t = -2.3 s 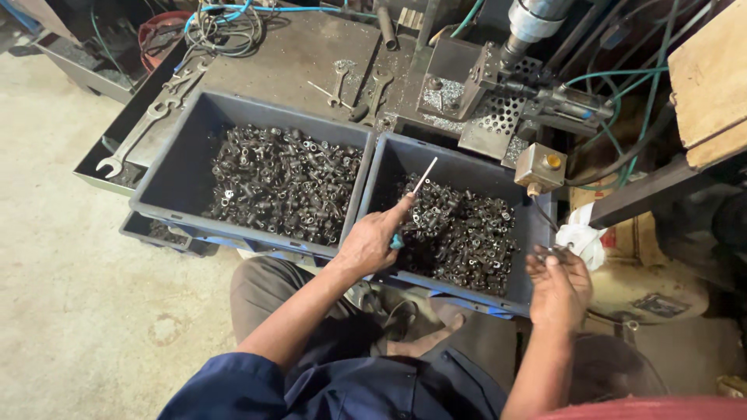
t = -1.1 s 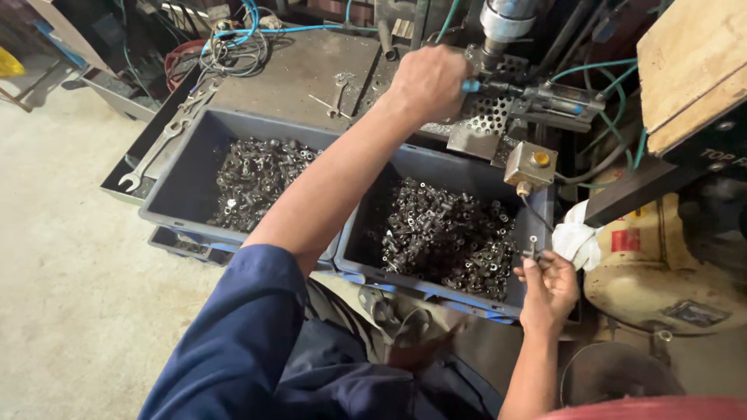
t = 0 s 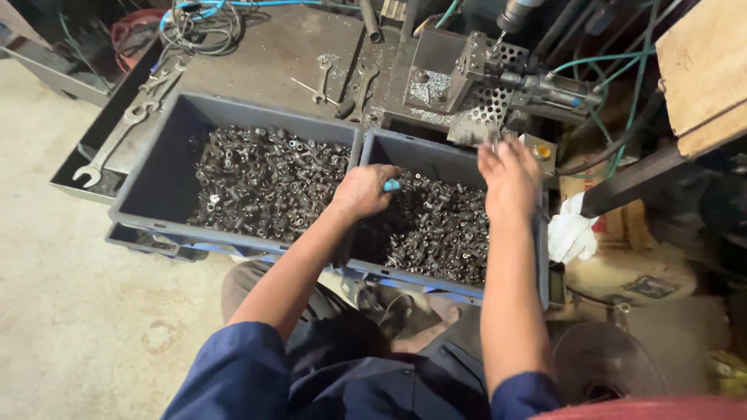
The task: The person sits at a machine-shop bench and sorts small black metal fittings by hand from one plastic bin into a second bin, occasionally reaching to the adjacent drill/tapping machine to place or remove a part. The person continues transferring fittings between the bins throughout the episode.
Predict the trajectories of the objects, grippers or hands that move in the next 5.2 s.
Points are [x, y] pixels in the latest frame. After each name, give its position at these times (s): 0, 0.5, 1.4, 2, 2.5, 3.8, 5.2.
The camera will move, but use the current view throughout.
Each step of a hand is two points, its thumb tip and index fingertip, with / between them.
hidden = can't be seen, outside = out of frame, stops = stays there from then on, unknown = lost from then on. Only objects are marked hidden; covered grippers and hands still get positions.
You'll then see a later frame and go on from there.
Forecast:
blue-handled screwdriver: [393, 184] [399, 190] [399, 187] [398, 186] [396, 183] [262, 129] [218, 136]
small black metal fitting: [494, 139] [490, 85] [492, 75] stops
left hand: [389, 191]/[397, 172] [393, 195]/[404, 177] [394, 191]/[406, 174] [393, 192]/[403, 172] [391, 191]/[402, 169] [265, 165]/[266, 164] [243, 157]/[237, 150]
right hand: [503, 149]/[506, 142] [505, 77]/[508, 79] [514, 124]/[522, 115] [528, 151]/[555, 130] [442, 205]/[499, 164] [461, 242]/[533, 224] [436, 258]/[456, 231]

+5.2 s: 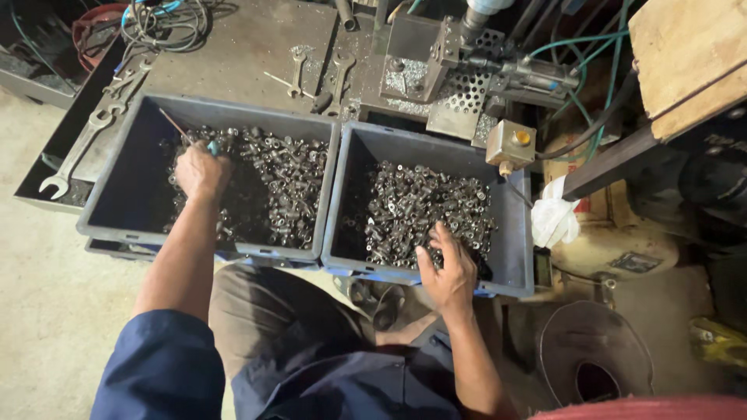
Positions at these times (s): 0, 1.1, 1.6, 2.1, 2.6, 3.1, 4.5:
blue-handled screwdriver: [190, 135] [398, 184] [442, 73] [415, 108] [375, 173] [379, 177] [309, 151]
small black metal fitting: hidden [425, 234] [506, 227] [505, 228] [463, 103] [468, 71] [467, 60]
left hand: [218, 156]/[212, 149] [403, 220]/[400, 179] [433, 82]/[424, 73] [410, 118]/[404, 111] [372, 180]/[378, 160] [376, 184]/[383, 164] [309, 162]/[310, 143]
right hand: [421, 250]/[440, 221] [430, 241]/[434, 224] [502, 234]/[512, 226] [507, 234]/[512, 228] [477, 104]/[481, 99] [477, 61]/[481, 60] [427, 246]/[462, 208]

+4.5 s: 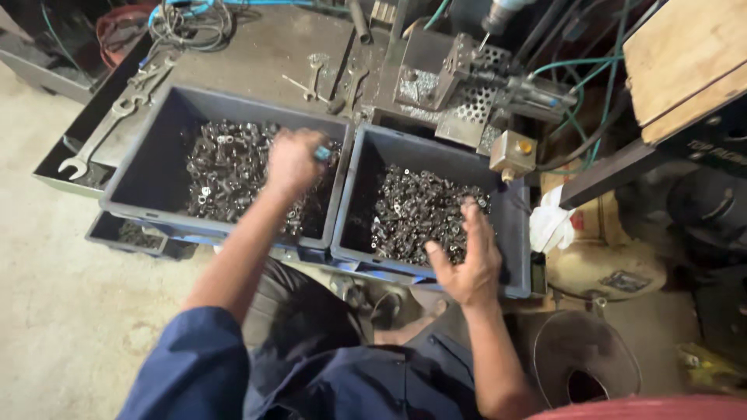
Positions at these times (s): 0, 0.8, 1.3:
blue-handled screwdriver: [322, 153] [238, 131] [239, 128]
left hand: [321, 163]/[323, 145] [244, 170]/[248, 169] [243, 160]/[245, 157]
right hand: [432, 244]/[468, 208] [453, 239]/[461, 227] [448, 245]/[487, 217]

